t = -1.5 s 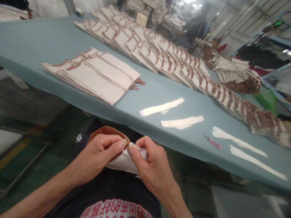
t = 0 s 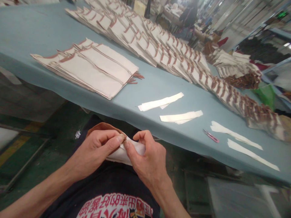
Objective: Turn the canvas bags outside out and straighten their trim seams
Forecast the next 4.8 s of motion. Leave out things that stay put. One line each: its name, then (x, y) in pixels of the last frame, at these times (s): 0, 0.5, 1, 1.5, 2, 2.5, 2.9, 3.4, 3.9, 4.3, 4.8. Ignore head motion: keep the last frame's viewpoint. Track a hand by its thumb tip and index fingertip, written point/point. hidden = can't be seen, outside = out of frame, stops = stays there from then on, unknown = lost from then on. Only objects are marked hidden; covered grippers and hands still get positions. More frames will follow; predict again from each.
cream canvas bag with brown trim: (120, 153) (121, 151) (119, 151) (113, 144) (126, 165) (123, 166) (126, 160) (126, 159) (127, 164) (124, 169) (124, 167)
left hand: (126, 137)/(121, 154) (120, 146)/(123, 152) (121, 146)/(121, 154) (119, 151)/(122, 162) (115, 151)/(121, 161) (116, 149)/(123, 159) (115, 144)/(125, 152) (118, 151)/(133, 150) (119, 148)/(133, 148) (122, 149)/(122, 166) (131, 142)/(115, 160)
right hand: (126, 139)/(132, 143) (123, 142)/(130, 149) (121, 145)/(129, 152) (122, 141)/(127, 153) (140, 133)/(133, 143) (124, 156)/(123, 142) (120, 152)/(140, 153) (124, 154)/(135, 156) (123, 161)/(140, 158) (131, 157)/(141, 163) (132, 150)/(143, 162)

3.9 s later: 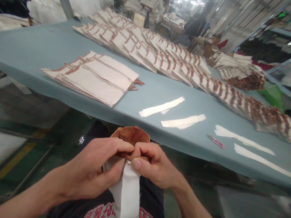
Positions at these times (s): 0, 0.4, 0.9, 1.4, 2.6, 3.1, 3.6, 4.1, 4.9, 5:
cream canvas bag with brown trim: (127, 174) (124, 179) (124, 177) (126, 181) (130, 175) (131, 178) (127, 181) (122, 188) (127, 185) (127, 186)
left hand: (120, 157)/(133, 157) (122, 159)/(122, 176) (131, 152)/(115, 169) (135, 158)/(116, 170) (129, 160)/(124, 172) (131, 161)/(126, 172) (128, 164)/(118, 172) (122, 169)/(113, 180) (130, 168)/(118, 176) (130, 170)/(119, 178)
right hand: (122, 172)/(140, 168) (131, 166)/(141, 173) (132, 160)/(143, 172) (120, 171)/(139, 172) (138, 155)/(136, 163) (143, 150)/(141, 166) (143, 152)/(138, 162) (133, 169)/(130, 175) (137, 159)/(139, 174) (138, 159)/(139, 174)

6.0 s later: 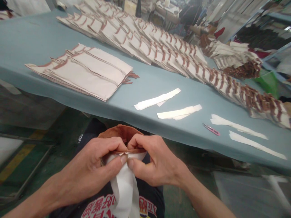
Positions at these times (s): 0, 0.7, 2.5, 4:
cream canvas bag with brown trim: (125, 174) (123, 171) (122, 176) (118, 181)
left hand: (124, 154)/(118, 170) (120, 151)/(120, 161) (122, 158)/(110, 171) (120, 162)/(111, 177)
right hand: (130, 161)/(135, 159) (127, 157)/(131, 161) (129, 158)/(125, 172) (116, 163)/(135, 173)

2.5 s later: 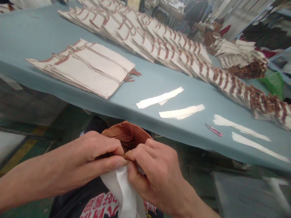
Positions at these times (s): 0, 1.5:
left hand: (124, 157)/(112, 170) (122, 161)/(113, 175)
right hand: (131, 157)/(127, 172) (118, 162)/(138, 173)

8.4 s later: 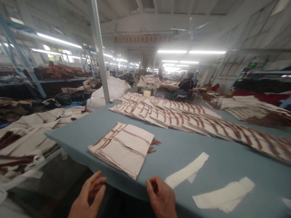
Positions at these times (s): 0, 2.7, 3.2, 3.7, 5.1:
cream canvas bag with brown trim: (128, 145) (234, 209) outside outside outside
left hand: (104, 184)/(103, 177) (131, 157)/(128, 154) (133, 209)/(138, 213) outside outside
right hand: (148, 179)/(150, 189) (248, 173)/(230, 159) unknown

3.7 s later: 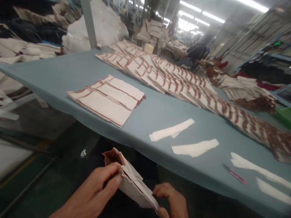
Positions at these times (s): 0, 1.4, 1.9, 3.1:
cream canvas bag with brown trim: (131, 180) (128, 191) (124, 188) (126, 188)
left hand: (120, 176)/(122, 181) (126, 195)/(130, 208) (127, 194)/(135, 206) (127, 174)/(121, 191)

